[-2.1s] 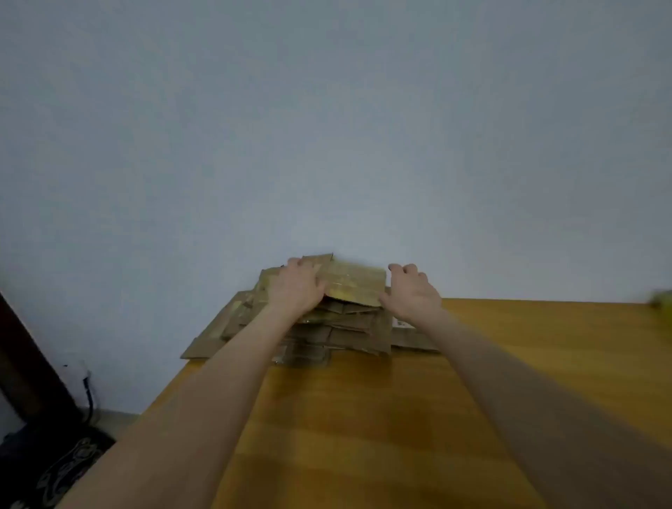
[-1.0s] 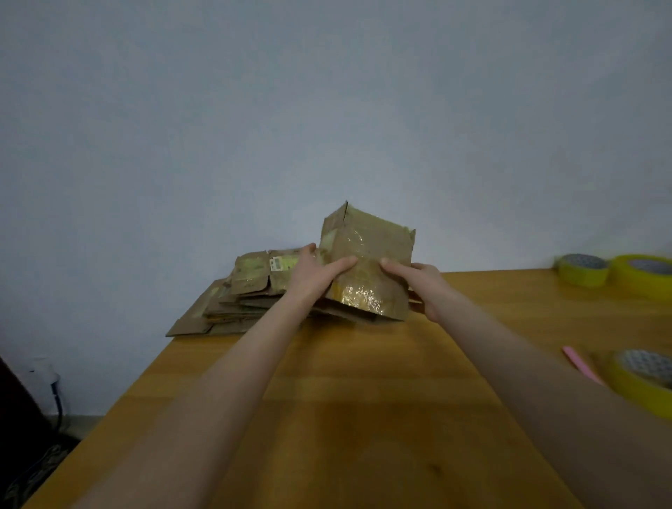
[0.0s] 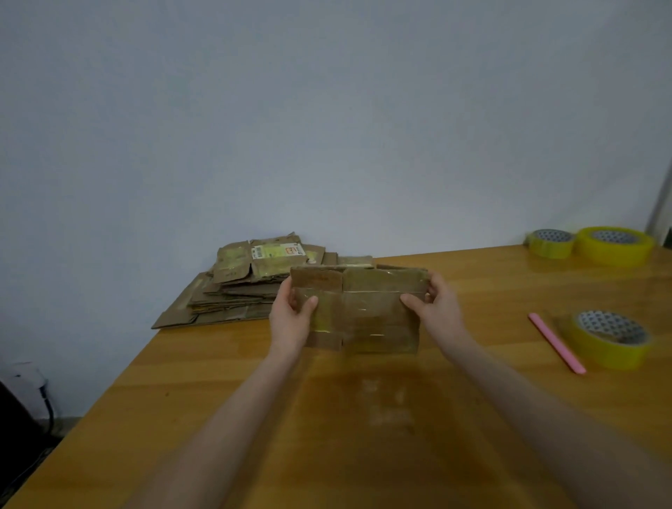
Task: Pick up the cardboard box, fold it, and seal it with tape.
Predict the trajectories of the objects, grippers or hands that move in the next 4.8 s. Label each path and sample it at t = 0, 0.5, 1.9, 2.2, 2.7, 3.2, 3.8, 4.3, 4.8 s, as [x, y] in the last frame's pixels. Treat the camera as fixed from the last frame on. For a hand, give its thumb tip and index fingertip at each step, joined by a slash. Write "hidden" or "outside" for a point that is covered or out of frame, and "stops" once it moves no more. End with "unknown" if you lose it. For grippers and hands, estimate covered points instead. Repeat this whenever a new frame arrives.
small brown cardboard box: [359, 309] [367, 315] [366, 320] [367, 321] [369, 323] [371, 322] [372, 323] [375, 327] [376, 320]
left hand: [315, 298]/[287, 275] [367, 305]/[308, 260] [340, 297]/[340, 278] [335, 292]/[343, 277] [359, 298]/[352, 272] [366, 305]/[358, 271] [368, 306]/[361, 272] [372, 311]/[363, 264] [437, 278]/[431, 245]
right hand: [402, 292]/[412, 274] [401, 294]/[411, 272] [382, 292]/[393, 249] [385, 286]/[380, 273] [386, 279]/[376, 274] [374, 306]/[376, 276] [377, 305]/[389, 265] [381, 324]/[393, 253] [442, 306]/[446, 258]

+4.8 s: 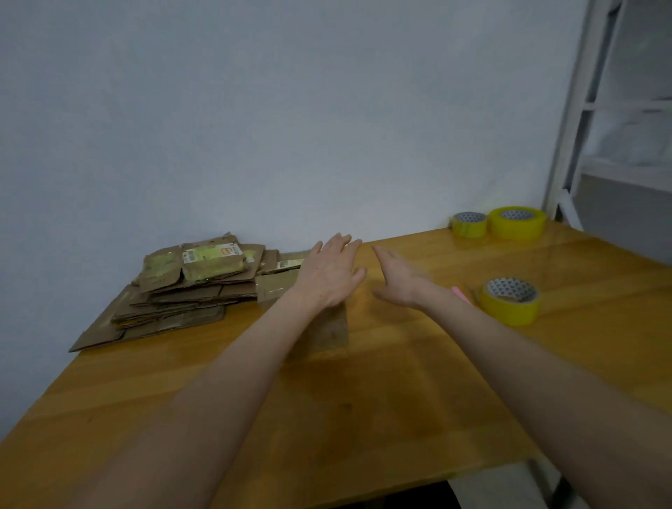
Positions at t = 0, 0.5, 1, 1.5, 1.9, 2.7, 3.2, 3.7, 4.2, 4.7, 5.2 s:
small brown cardboard box: [310, 318] [310, 318] [310, 318] [310, 318] [310, 318] [310, 318] [310, 318] [306, 317] [309, 306] [303, 302] [301, 302]
yellow packing tape roll: [510, 300] [525, 301] [434, 246] [329, 226] [310, 218] [316, 249] [313, 254] [310, 252] [323, 249] [365, 261] [363, 278]
left hand: [365, 262]/[359, 232] [447, 283]/[445, 257] [406, 229]/[395, 199] [297, 199]/[298, 210] [265, 210]/[268, 220] [242, 281]/[247, 285] [252, 304]/[261, 307] [308, 315]/[267, 259] [299, 307]/[285, 260] [293, 305]/[287, 258] [286, 268]/[275, 273]
right hand: [374, 288]/[375, 243] [469, 284]/[492, 286] [438, 244]/[431, 237] [317, 226]/[322, 197] [296, 209]/[305, 192] [295, 243]/[299, 223] [292, 251]/[291, 226] [303, 248]/[305, 222] [325, 245]/[330, 229] [349, 250]/[350, 240] [351, 274]/[351, 259]

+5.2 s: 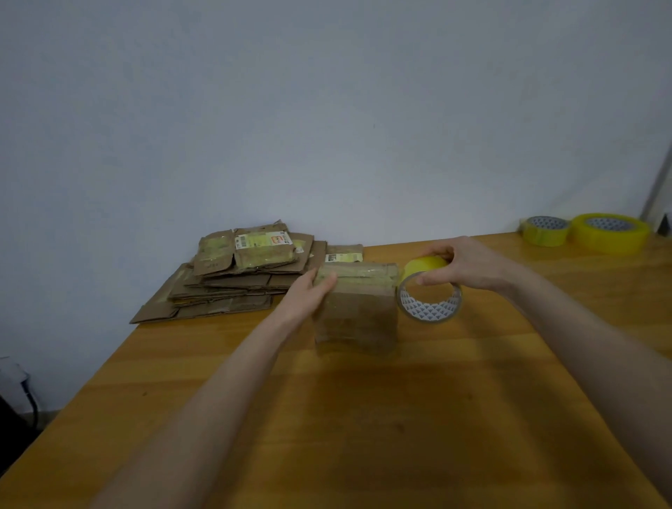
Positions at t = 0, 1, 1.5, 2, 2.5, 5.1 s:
small brown cardboard box: [356, 307] [364, 312] [362, 312] [361, 309] [362, 311] [374, 308]
yellow packing tape roll: [428, 289] [441, 292] [451, 305] [460, 305] [453, 302] [455, 292]
pink utility knife: [559, 328] [559, 328] [559, 328] [559, 328] [559, 328] [555, 215]
left hand: [339, 267]/[325, 269] [401, 292]/[398, 257] [403, 294]/[400, 260] [401, 293]/[403, 264] [401, 292]/[402, 265] [490, 215]/[483, 226]
right hand: [412, 280]/[411, 263] [424, 285]/[427, 261] [432, 283]/[434, 276] [432, 293]/[437, 286] [432, 297]/[438, 290] [437, 287]/[434, 289]

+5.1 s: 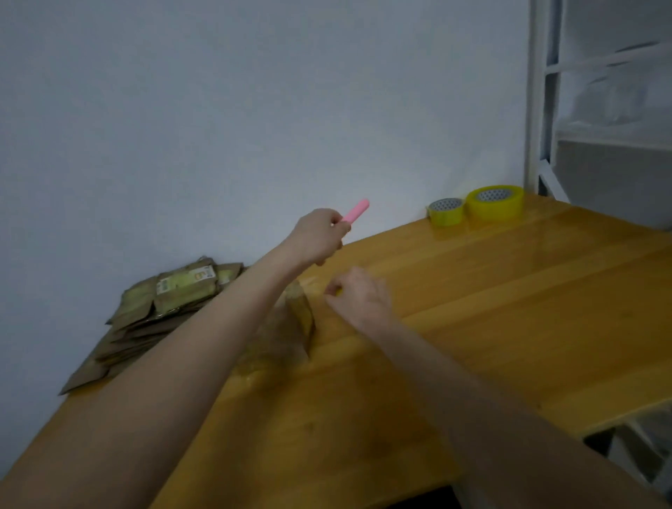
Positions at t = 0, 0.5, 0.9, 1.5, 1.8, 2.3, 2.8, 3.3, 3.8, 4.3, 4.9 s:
yellow packing tape roll: [340, 291] [331, 292] [330, 295] [336, 292] [337, 291] [344, 292] hidden hidden hidden [349, 302] [353, 304]
pink utility knife: [352, 215] [239, 299] [242, 315] [254, 294] [258, 282] [278, 302] [286, 294] [294, 297] [297, 302] [297, 339] [300, 404]
left hand: [342, 218]/[345, 228] [252, 289]/[270, 294] [260, 318]/[269, 297] [258, 302]/[274, 311] [253, 285]/[266, 302] [277, 306]/[284, 277] [291, 288]/[285, 300] [291, 297]/[289, 306] [300, 303]/[296, 305] [291, 342]/[296, 335] [301, 284]/[303, 280]
right hand: [321, 290]/[323, 293] [314, 291]/[321, 291] [315, 290]/[322, 292] [320, 290]/[327, 291] [321, 289]/[329, 290] [331, 291]/[337, 290] [323, 292]/[328, 293] [318, 293]/[323, 292] [314, 304]/[322, 308] [338, 301]/[339, 301] [336, 303]/[341, 306]

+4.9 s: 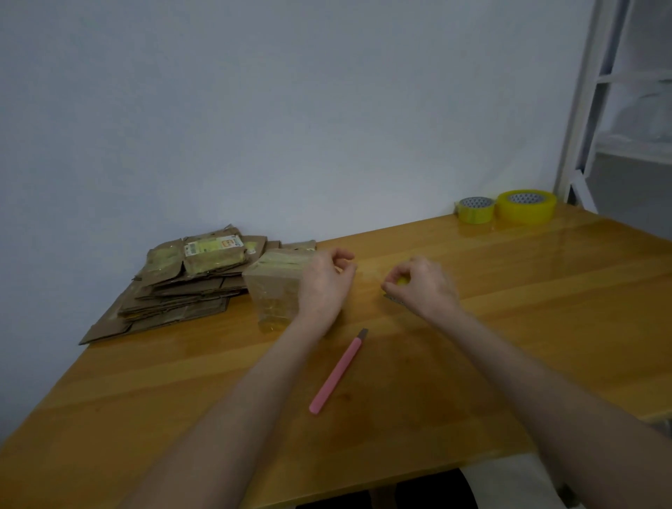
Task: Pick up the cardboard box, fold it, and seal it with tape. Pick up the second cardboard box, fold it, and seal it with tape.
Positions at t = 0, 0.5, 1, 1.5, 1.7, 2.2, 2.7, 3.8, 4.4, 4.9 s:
small brown cardboard box: [284, 291] [284, 291] [284, 291] [284, 291] [284, 291] [280, 288] [288, 258] [503, 231] [479, 240] [479, 240]
yellow packing tape roll: [402, 282] [411, 278] [420, 267] [456, 291] [460, 303] stops
left hand: [351, 257]/[353, 254] [389, 262]/[382, 267] [393, 251]/[392, 259] [349, 235]/[354, 235] [277, 229]/[279, 221] [274, 255]/[261, 263] [264, 252]/[257, 241] [450, 244]/[447, 230] [327, 258]/[325, 243] [177, 257]/[156, 249]
right hand: [382, 280]/[386, 284] [389, 272]/[393, 275] [407, 259]/[413, 242] [432, 288]/[435, 279] [367, 253]/[372, 242] [299, 261]/[328, 245] [312, 249]/[330, 242] [516, 215]/[546, 237] [363, 246]/[367, 232] [234, 247]/[246, 237]

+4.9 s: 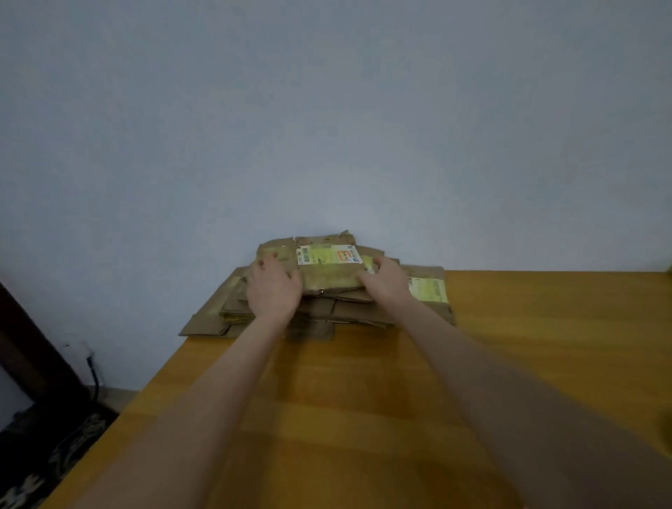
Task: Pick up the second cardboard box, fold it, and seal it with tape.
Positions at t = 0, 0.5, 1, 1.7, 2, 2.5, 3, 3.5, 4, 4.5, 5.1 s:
cardboard box with red-stamped yellow label: [312, 263] [317, 258] [372, 325] [392, 352] [371, 360] [370, 355] [381, 350] [382, 357] [430, 363] stops
left hand: [292, 269]/[270, 253] [272, 253]/[248, 245] [313, 320]/[287, 288] [372, 373]/[341, 309] [358, 382]/[340, 334] [358, 355]/[312, 297] [373, 343]/[340, 283] [363, 338]/[352, 322] [413, 335]/[418, 311] [455, 364]/[441, 311] [472, 373]/[451, 304]
right hand: [358, 270]/[371, 258] [360, 264]/[372, 247] [435, 331]/[454, 301] [427, 377]/[468, 312] [414, 379]/[423, 310] [417, 367]/[417, 332] [430, 344]/[446, 291] [402, 368]/[399, 315] [467, 374]/[456, 323] [472, 367]/[463, 326] [465, 376]/[471, 307]

